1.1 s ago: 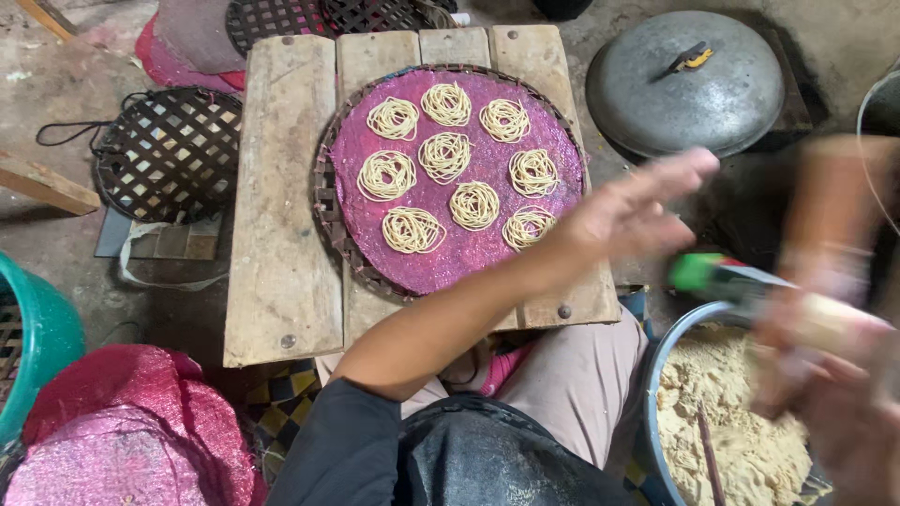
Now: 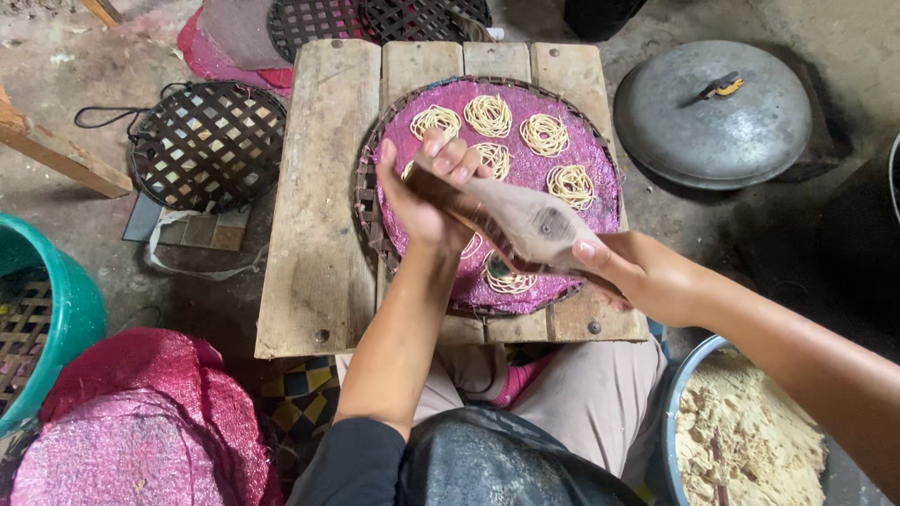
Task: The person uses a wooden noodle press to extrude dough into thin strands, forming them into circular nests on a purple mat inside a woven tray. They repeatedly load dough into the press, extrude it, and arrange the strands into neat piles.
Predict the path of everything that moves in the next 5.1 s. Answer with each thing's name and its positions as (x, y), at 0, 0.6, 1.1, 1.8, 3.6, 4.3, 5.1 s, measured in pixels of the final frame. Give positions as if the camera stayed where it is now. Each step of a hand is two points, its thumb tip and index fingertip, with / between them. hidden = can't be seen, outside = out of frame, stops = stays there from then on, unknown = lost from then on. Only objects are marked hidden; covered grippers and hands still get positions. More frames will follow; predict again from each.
wooden noodle press: (537, 233) (577, 233) (619, 229) (724, 319) (752, 366) (642, 254) hidden
purple mat with noodle nests: (499, 190) (499, 190) (499, 190) (499, 190) (499, 190) (499, 190) (450, 172)
round woven bamboo tray: (489, 195) (489, 195) (489, 195) (489, 195) (489, 195) (489, 195) (500, 180)
left hand: (384, 143)/(429, 162) (484, 184)/(517, 206) (483, 265)/(491, 218) (479, 281)/(474, 280) (376, 185)/(374, 181) (380, 192)/(372, 192) (337, 125)/(336, 128)
right hand: (576, 243)/(579, 276) (629, 246)/(608, 252) (672, 264)/(622, 262) (768, 395)/(650, 360) (710, 351)/(741, 373) (624, 248)/(667, 234) (602, 199)/(618, 185)

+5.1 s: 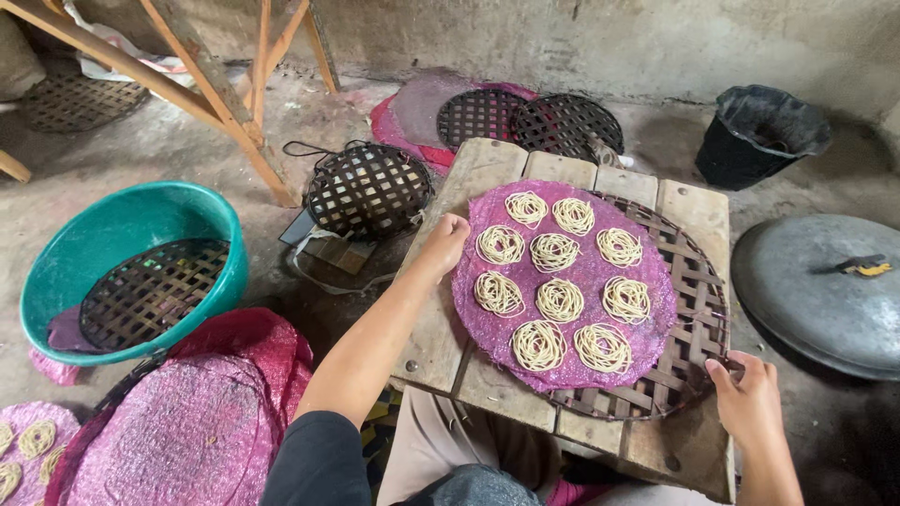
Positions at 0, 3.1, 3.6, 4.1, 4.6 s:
purple mat with noodle nests: (562, 282) outside outside hidden hidden
round woven bamboo tray: (607, 304) outside outside (610, 289) (576, 298)
left hand: (476, 216)/(473, 217) outside (35, 408)/(26, 390) (393, 306)/(404, 303) (268, 383)/(203, 387)

